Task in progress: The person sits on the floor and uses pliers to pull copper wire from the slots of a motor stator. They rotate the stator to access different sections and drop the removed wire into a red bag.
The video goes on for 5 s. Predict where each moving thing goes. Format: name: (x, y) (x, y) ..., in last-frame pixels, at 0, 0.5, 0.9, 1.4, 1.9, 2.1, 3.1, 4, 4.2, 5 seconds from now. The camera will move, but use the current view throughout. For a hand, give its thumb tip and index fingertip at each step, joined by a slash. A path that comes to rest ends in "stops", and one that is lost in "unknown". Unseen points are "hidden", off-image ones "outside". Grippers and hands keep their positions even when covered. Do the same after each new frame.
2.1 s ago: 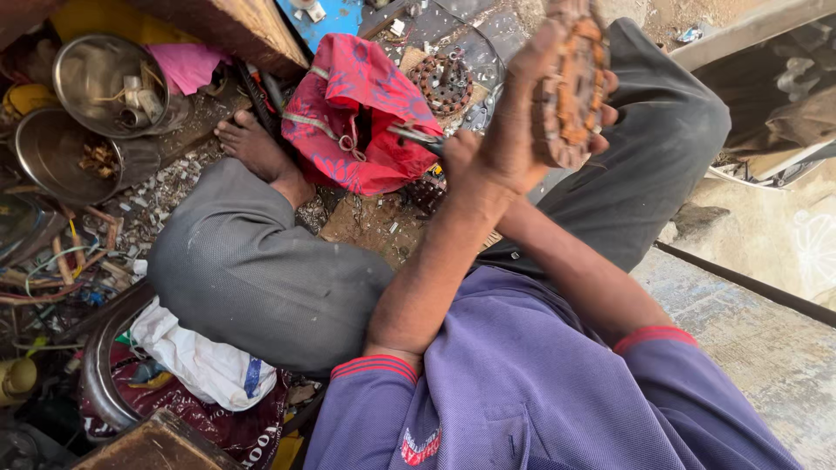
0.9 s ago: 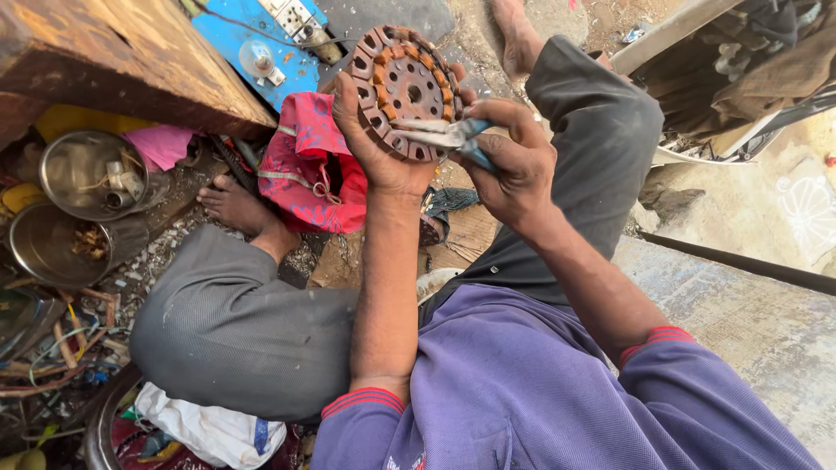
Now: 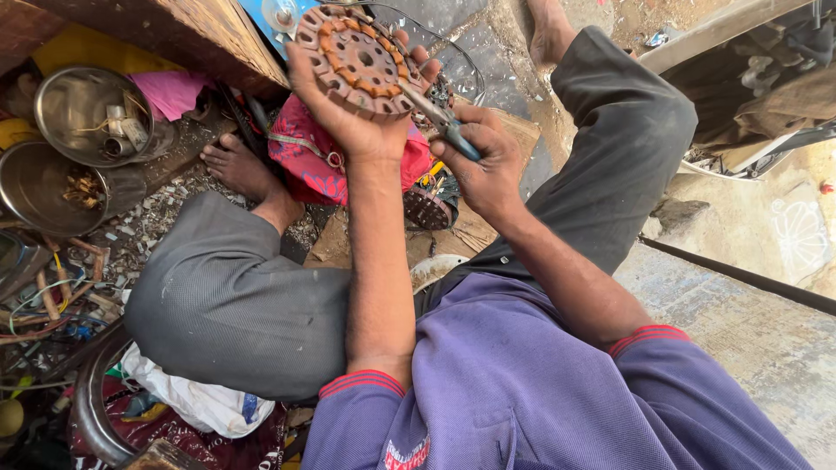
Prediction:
round motor stator with copper coils: (358, 61) (320, 66) (335, 70) (305, 74) (314, 69) (316, 67) (334, 69) (293, 83) (318, 85) (329, 91)
blue-handled needle-nose pliers: (443, 123) (486, 93) (468, 145) (454, 185) stops
red patterned cloth bag: (327, 154) (327, 154) (327, 154) (327, 154) (327, 154) (327, 154) (327, 154) (385, 147) (394, 146) (327, 149)
left hand: (289, 60)/(363, 19) (238, 76)/(317, 16) (256, 72)/(337, 14) (218, 77)/(321, 36) (228, 66)/(318, 34) (234, 64)/(322, 34) (258, 62)/(344, 33) (197, 94)/(293, 33) (226, 87)/(314, 30) (261, 75)/(329, 40)
right hand: (435, 147)/(442, 137) (471, 124)/(470, 121) (456, 141)/(474, 135) (483, 123)/(484, 123) (494, 101)/(495, 100) (500, 100)/(500, 99) (486, 49)/(485, 60) (416, 154)/(435, 138) (422, 150)/(429, 153) (581, 429)/(567, 404)

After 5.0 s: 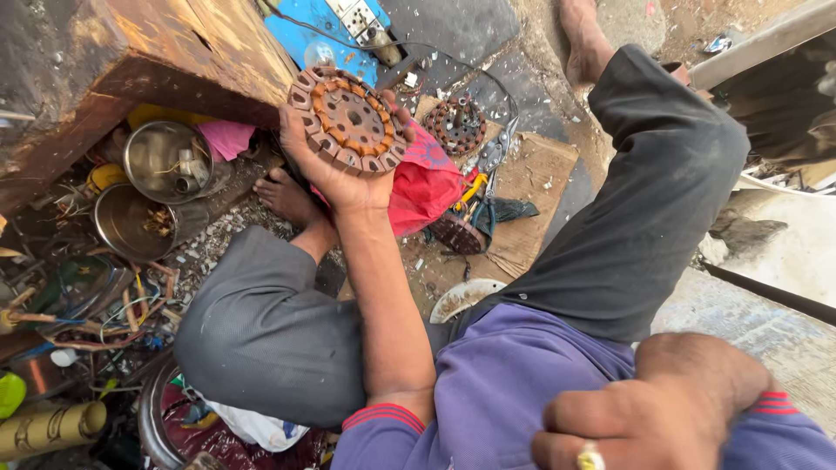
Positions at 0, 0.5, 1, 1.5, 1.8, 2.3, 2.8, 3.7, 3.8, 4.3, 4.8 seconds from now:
round motor stator with copper coils: (349, 120) (369, 101) (407, 102) (428, 105) (426, 107) (434, 90) (390, 117) (439, 141) (429, 140) (449, 130) (473, 144)
blue-handled needle-nose pliers: (483, 208) (483, 208) (483, 208) (482, 204) (477, 209) (523, 139) (530, 182) (566, 181) (552, 184) (562, 186) (536, 190)
left hand: (285, 109)/(349, 72) (302, 92)/(367, 54) (366, 94)/(411, 70) (373, 78)/(441, 66) (349, 98)/(443, 64) (389, 78)/(447, 54) (321, 112)/(403, 65) (355, 122)/(460, 82) (349, 121)/(445, 76) (364, 102)/(432, 72) (402, 98)/(476, 88)
right hand: outside/(585, 442) (527, 199)/(537, 190) (472, 215)/(491, 210) (488, 210)/(493, 218) (483, 217)/(491, 214) (522, 152)/(516, 152) (549, 213)/(531, 205) (586, 207)/(590, 195) (559, 211)/(546, 202) (586, 208)/(576, 194) (565, 199)/(564, 226)

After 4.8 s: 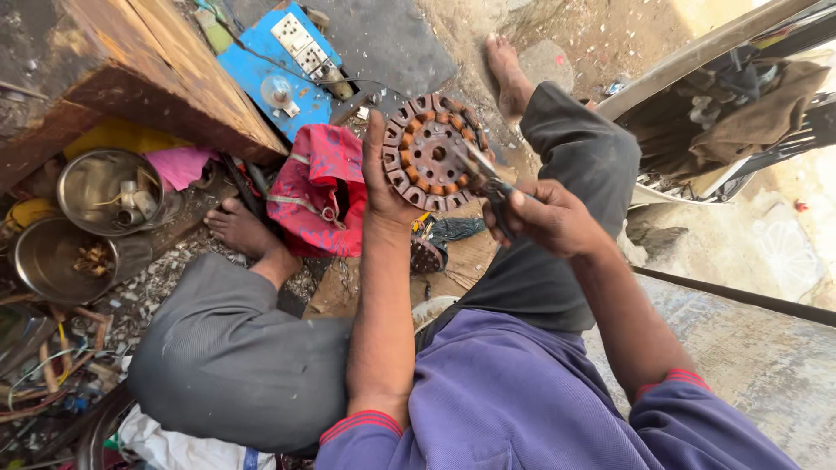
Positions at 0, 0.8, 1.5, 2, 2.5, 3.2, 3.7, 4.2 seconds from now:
round motor stator with copper coils: (434, 153) (481, 133) (440, 128) (463, 118) (429, 132) (441, 133) (392, 123) (408, 126)
blue-handled needle-nose pliers: (492, 187) (544, 149) (499, 194) (499, 194) (464, 193) (400, 187) (508, 206) (493, 211)
left hand: (367, 111)/(433, 103) (397, 134)/(455, 85) (396, 119)/(423, 78) (502, 131)/(425, 63) (402, 105)/(398, 82) (427, 105)/(426, 72) (311, 108)/(391, 52) (341, 107)/(405, 57)
right hand: (518, 198)/(519, 223) (579, 168)/(571, 211) (524, 216)/(493, 231) (496, 205)/(502, 207) (470, 213)/(479, 211) (417, 207)/(414, 190) (519, 233)/(498, 224) (511, 237)/(498, 239)

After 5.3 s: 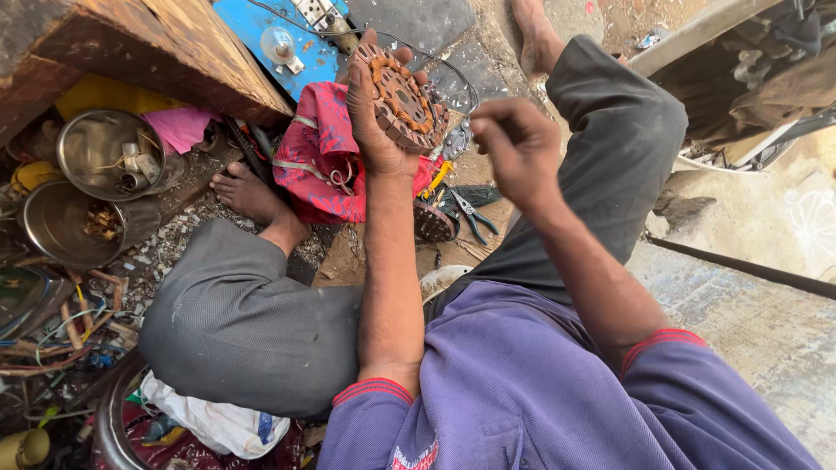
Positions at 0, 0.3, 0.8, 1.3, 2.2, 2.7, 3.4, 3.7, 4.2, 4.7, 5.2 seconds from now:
round motor stator with copper coils: (398, 99) (374, 96) (264, 127) (240, 141) (221, 145) (218, 158) (210, 152) (212, 153) (219, 150) (231, 137) (423, 113)
red patterned cloth bag: (330, 157) (330, 157) (356, 149) (351, 152) (344, 150) (357, 151) (332, 140) (337, 144) (353, 151) (344, 161) (360, 155)
left hand: (354, 72)/(370, 36) (318, 75)/(345, 39) (187, 119)/(227, 77) (164, 142)/(201, 94) (142, 155)/(181, 99) (131, 165)/(176, 110) (130, 165)/(167, 111) (125, 165)/(168, 106) (132, 165)/(175, 103) (137, 148)/(191, 81) (351, 92)/(423, 39)
right hand: (473, 124)/(472, 118) (465, 136)/(464, 133) (361, 169)/(356, 160) (357, 165)/(356, 158) (334, 126)/(340, 135) (308, 173)/(308, 167) (338, 169)/(326, 153) (353, 151)/(352, 141) (296, 125)/(309, 142) (322, 144)/(323, 140) (508, 146)/(515, 117)

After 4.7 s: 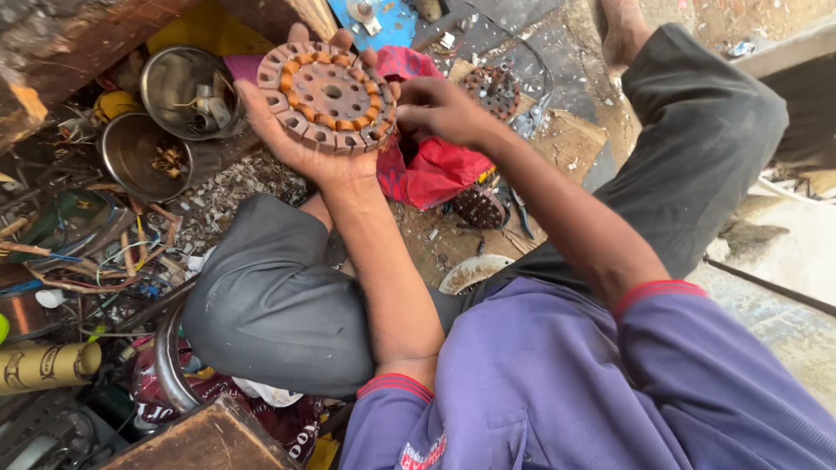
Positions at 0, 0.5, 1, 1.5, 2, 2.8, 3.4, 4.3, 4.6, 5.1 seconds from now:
round motor stator with copper coils: (327, 97) (525, 102) (544, 102) (442, 87) (382, 90) (376, 88) (384, 89) (502, 73) (486, 71) (503, 79)
blue-handled needle-nose pliers: (519, 209) (519, 209) (519, 209) (519, 209) (519, 209) (519, 209) (516, 205) (513, 200) (528, 197) (555, 193)
red patterned cloth bag: (425, 137) (473, 142) (473, 142) (473, 142) (455, 131) (462, 127) (462, 123) (406, 134) stops
left hand: (239, 94)/(300, 33) (457, 68)/(544, 21) (495, 76)/(553, 23) (396, 55)/(412, 27) (323, 66)/(352, 32) (309, 67)/(347, 36) (315, 67)/(360, 34) (412, 71)/(522, 15) (389, 83)/(494, 18) (426, 92)/(514, 21)
right hand: (400, 115)/(401, 110) (602, 151)/(617, 121) (554, 172)/(571, 158) (529, 166)/(530, 160) (441, 141)/(438, 122) (420, 156)/(437, 127) (412, 137)/(411, 117) (516, 211)/(532, 201) (546, 208)/(551, 212) (563, 225)/(537, 216)

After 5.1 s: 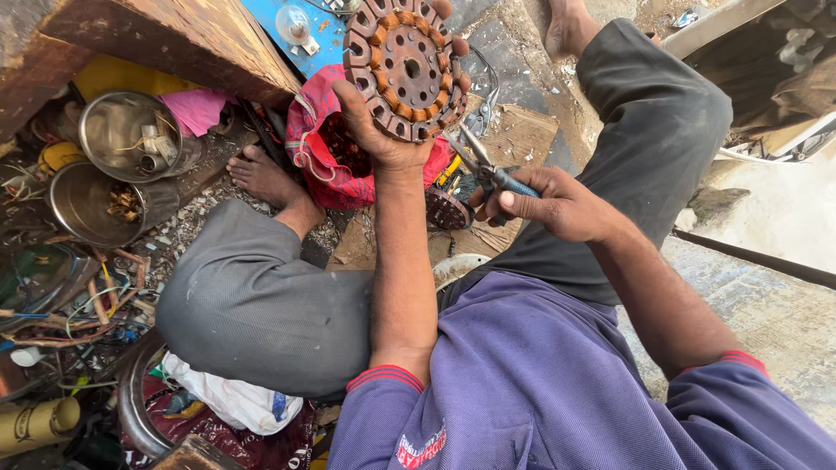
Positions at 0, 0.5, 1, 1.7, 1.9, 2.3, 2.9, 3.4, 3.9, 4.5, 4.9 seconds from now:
round motor stator with copper coils: (406, 68) (412, 61) (445, 64) (418, 72) (390, 69) (410, 69) (439, 63) (448, 70) (439, 68) (449, 86) (450, 73)
blue-handled needle-nose pliers: (491, 174) (473, 153) (574, 105) (480, 144) (449, 156) (515, 169) (501, 131) (496, 126) (484, 135) (381, 155) (394, 149)
left hand: (330, 92)/(405, 10) (364, 74)/(404, 6) (452, 56)/(415, 10) (409, 52)/(407, 17) (319, 62)/(400, 7) (321, 61)/outside (362, 58)/(455, 1) (465, 44)/(396, 3) (458, 29)/outside (440, 46)/(449, 34) (400, 53)/(450, 23)
right hand: (501, 203)/(479, 199) (490, 168)/(476, 193) (557, 124)/(549, 145) (408, 154)/(410, 113) (465, 172)/(464, 170) (534, 190)/(519, 189) (517, 150)/(505, 182) (495, 140)/(507, 144) (494, 148)/(506, 140) (410, 159)/(412, 144) (435, 169)/(439, 157)

